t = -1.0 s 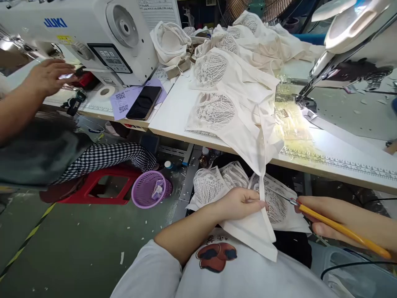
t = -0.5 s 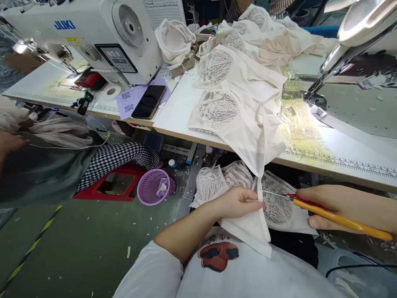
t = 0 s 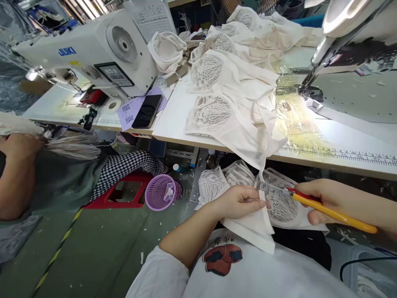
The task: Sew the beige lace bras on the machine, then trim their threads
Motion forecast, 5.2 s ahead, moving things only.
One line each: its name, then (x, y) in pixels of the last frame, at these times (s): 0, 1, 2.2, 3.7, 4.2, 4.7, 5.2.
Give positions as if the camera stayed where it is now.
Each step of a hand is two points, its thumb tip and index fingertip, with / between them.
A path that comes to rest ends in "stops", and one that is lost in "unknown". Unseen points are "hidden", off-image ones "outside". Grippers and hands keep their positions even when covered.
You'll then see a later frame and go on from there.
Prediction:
orange and red handled scissors: (310, 203) hidden (341, 222) (343, 224) (337, 229) (333, 234) (328, 239)
beige lace bra: (250, 219) (295, 203) (288, 205) (300, 208) (292, 208) stops
left hand: (265, 205)/(271, 211) (303, 208)/(299, 209) (290, 190)/(280, 179) (315, 217)/(320, 214) (309, 204)/(294, 204) (297, 200)/(290, 202) (298, 198)/(290, 201)

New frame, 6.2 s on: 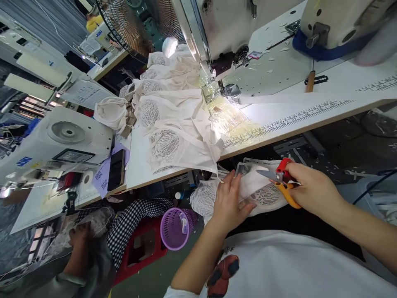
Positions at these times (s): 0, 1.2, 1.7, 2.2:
beige lace bra: (257, 190) (255, 186) (251, 197) (238, 210)
left hand: (252, 204)/(240, 176) (224, 219)/(222, 199) (196, 212)/(202, 208) (157, 170)/(160, 165)

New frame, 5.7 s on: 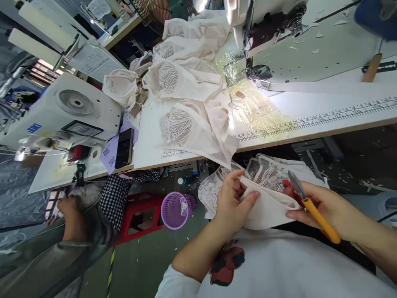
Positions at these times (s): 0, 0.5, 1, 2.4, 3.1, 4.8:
orange and red handled scissors: (308, 204) (311, 201) hidden (299, 204) (328, 187) (351, 207)
beige lace bra: (265, 201) (265, 203) (262, 210) (267, 202) (286, 200) (278, 197)
left hand: (259, 194)/(244, 173) (263, 198)/(256, 198) (259, 199)/(254, 201) (272, 197)/(260, 197) (289, 193)/(281, 195) (283, 184)/(275, 192)
right hand: (284, 216)/(290, 206) (285, 207)/(281, 196) unknown

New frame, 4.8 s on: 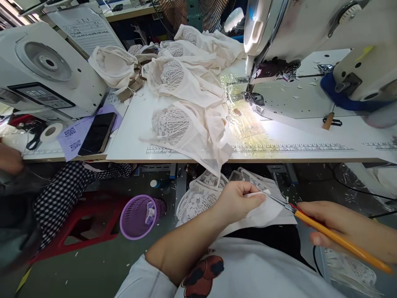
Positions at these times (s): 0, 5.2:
orange and red handled scissors: (313, 223) (257, 198)
beige lace bra: (261, 209) (249, 216)
beige lace bra: (189, 130) (217, 230)
left hand: (267, 197)/(258, 204) (218, 215)/(220, 220)
right hand: (298, 230)/(314, 233) (251, 221)/(263, 204)

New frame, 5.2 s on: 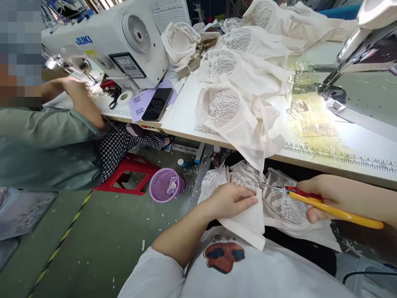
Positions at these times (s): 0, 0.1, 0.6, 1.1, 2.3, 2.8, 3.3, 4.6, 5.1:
orange and red handled scissors: (310, 199) (322, 204) (350, 215) (324, 212) (338, 221) (361, 217) outside hidden (379, 254)
beige lace bra: (245, 215) (249, 215) (314, 226) (333, 227) (297, 200) (309, 203) (327, 210) (313, 211) (310, 213)
left hand: (256, 201)/(255, 207) (260, 201)/(260, 203) (314, 206)/(305, 208) (331, 222)/(330, 224) (301, 190)/(289, 186) (311, 190)/(289, 191) (314, 198)/(309, 201) (332, 204)/(317, 206) (320, 203)/(315, 207)
right hand: (298, 219)/(313, 209) (300, 214)/(311, 207) (315, 214)/(318, 215) (314, 211)/(326, 214) (318, 208)/(319, 214) (326, 210)/(331, 216) (348, 213)/(359, 220) unknown

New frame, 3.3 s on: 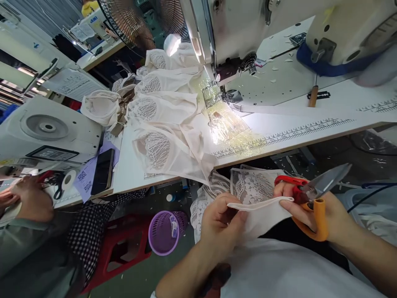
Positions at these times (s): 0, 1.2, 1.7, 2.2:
orange and red handled scissors: (312, 199) hidden (320, 219) (318, 220)
left hand: (245, 208)/(244, 212) (263, 202)/(260, 205) (260, 201)/(259, 207) (261, 201)/(258, 208)

